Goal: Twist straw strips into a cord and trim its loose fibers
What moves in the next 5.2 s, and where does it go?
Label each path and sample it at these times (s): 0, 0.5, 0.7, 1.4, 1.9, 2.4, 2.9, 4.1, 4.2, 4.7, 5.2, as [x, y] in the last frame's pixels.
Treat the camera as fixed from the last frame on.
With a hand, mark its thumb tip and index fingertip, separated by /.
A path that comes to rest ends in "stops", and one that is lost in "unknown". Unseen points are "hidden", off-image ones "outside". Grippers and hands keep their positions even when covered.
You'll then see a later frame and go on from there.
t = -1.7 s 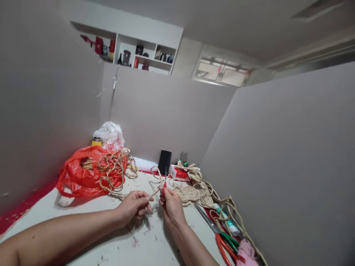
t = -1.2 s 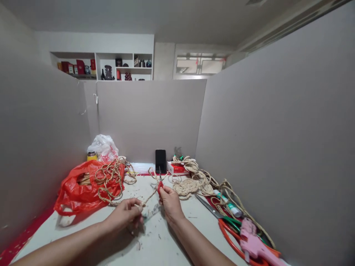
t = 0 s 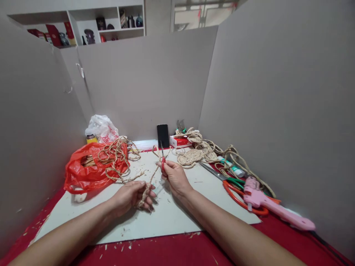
small red-handled scissors: [163, 160] [166, 158] [165, 159] [165, 160] [163, 189] [163, 194] [164, 196] [164, 201] [164, 201] [166, 205] [166, 205]
twisted straw cord: [154, 174] [156, 170] [156, 172] [154, 171] [153, 172] [156, 175] [157, 179] [158, 185] [158, 185] [161, 188] [161, 188]
left hand: [146, 183]/[153, 190] [150, 188]/[149, 187] [150, 188]/[148, 187] [146, 182]/[145, 183] [145, 182]/[147, 182] [148, 185]/[150, 185] [150, 187]/[151, 188] [151, 189]/[149, 191] [151, 189]/[149, 191] [151, 194]/[150, 194] [151, 195]/[151, 196]
right hand: [159, 163]/[162, 169] [160, 163]/[162, 167] [160, 163]/[161, 167] [160, 166]/[168, 173] [168, 197]/[175, 199] [167, 199]/[174, 200] [168, 199]/[176, 202] [168, 204]/[176, 206] [168, 204]/[176, 206] [171, 207]/[182, 212] [171, 206]/[180, 211]

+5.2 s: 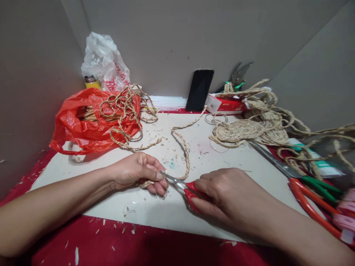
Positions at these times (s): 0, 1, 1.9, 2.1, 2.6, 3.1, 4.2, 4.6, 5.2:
small red-handled scissors: [184, 188] [196, 156] [202, 153] [202, 155] [193, 167] [182, 170] [181, 170] [202, 152] [190, 132]
twisted straw cord: [186, 171] [182, 161] [184, 167] [182, 169] [177, 148] [176, 144] [167, 145] [169, 144] [173, 151]
left hand: [168, 179]/[165, 177] [170, 171]/[170, 168] [166, 179]/[175, 170] [168, 180]/[177, 180] [164, 161]/[168, 163] [162, 158]/[166, 157] [163, 159]/[165, 157] [164, 159]/[168, 156] [166, 163]/[166, 156]
right hand: [193, 193]/[206, 203] [186, 160]/[184, 175] [190, 161]/[196, 170] [189, 161]/[196, 170] [190, 175]/[202, 185] [188, 178]/[198, 179] [186, 177]/[196, 185] [192, 158]/[194, 173] [178, 137]/[188, 151]

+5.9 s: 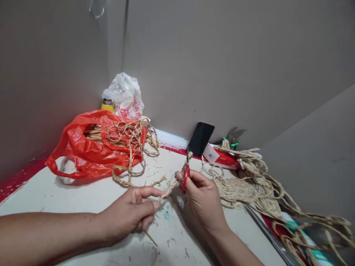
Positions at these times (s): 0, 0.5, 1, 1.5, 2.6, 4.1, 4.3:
small red-handled scissors: [186, 170] [185, 172] [176, 184] [172, 183] [171, 184] [169, 187] [169, 187]
twisted straw cord: [171, 188] [172, 190] [164, 180] [163, 182] [154, 167] stops
left hand: [164, 201]/[165, 199] [164, 201]/[167, 210] [158, 189]/[160, 193] [159, 192]/[157, 194] [147, 178]/[150, 180] stops
right hand: [177, 173]/[180, 181] [175, 175]/[178, 184] [167, 185]/[170, 195] [163, 190]/[168, 197] [176, 190]/[178, 187] [175, 193]/[179, 194] [174, 193]/[179, 196]

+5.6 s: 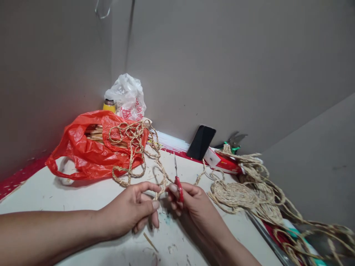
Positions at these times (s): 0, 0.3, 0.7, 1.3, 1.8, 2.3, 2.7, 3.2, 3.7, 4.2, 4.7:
small red-handled scissors: [177, 181] [173, 185] [183, 183] [177, 190] [170, 198] [167, 201] [167, 203] stops
twisted straw cord: [163, 188] [163, 195] [170, 198] [159, 183] [157, 174] stops
left hand: [162, 201]/[160, 194] [167, 219]/[164, 216] [167, 205]/[169, 218] [158, 195]/[156, 196] [154, 189]/[153, 188] [156, 192]/[153, 192] [155, 193]/[152, 197] [155, 191]/[150, 198] [155, 192]/[151, 201] [156, 191]/[151, 199] [157, 194]/[152, 204]
right hand: [170, 185]/[170, 199] [167, 192]/[169, 202] [175, 191]/[180, 199] [175, 196]/[180, 205] [174, 207]/[183, 210] [171, 209]/[180, 212] [172, 213]/[183, 220] [174, 213]/[185, 223] [174, 213]/[186, 224] [175, 212]/[188, 226] [176, 214]/[191, 224]

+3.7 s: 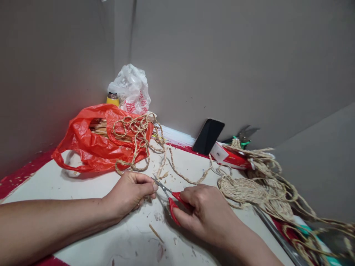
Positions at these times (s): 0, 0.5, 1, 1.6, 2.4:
small red-handled scissors: [171, 197] [173, 196] [173, 199] [183, 176] [245, 188]
twisted straw cord: [161, 169] [161, 169] [161, 169] [163, 177] [214, 191]
left hand: [160, 185]/[156, 194] [161, 184]/[156, 192] [163, 187]/[157, 197] [163, 187]/[162, 188] [203, 208]/[196, 197]
right hand: [179, 206]/[192, 217] [181, 205]/[193, 219] [181, 207]/[196, 217] [174, 178]/[179, 195] [240, 182]/[233, 195]

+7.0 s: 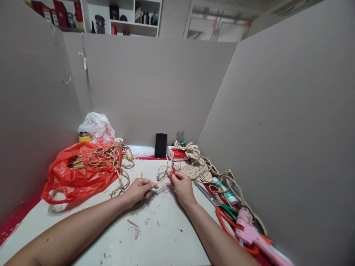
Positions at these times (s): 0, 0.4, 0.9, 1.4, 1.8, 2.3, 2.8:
small red-handled scissors: [172, 170] [173, 169] [172, 169] [165, 175] [157, 183] stops
twisted straw cord: [161, 180] [163, 181] [162, 180] [154, 174] [151, 165] [153, 166] [155, 167]
left hand: [157, 184]/[157, 191] [159, 187]/[158, 192] [156, 184]/[156, 188] [148, 177]/[148, 177] [145, 171]/[147, 173] [147, 172]/[148, 176] [150, 174]/[150, 178]
right hand: [169, 172]/[171, 180] [170, 172]/[172, 179] [168, 172]/[170, 180] [162, 178]/[166, 186] [159, 188]/[163, 191] stops

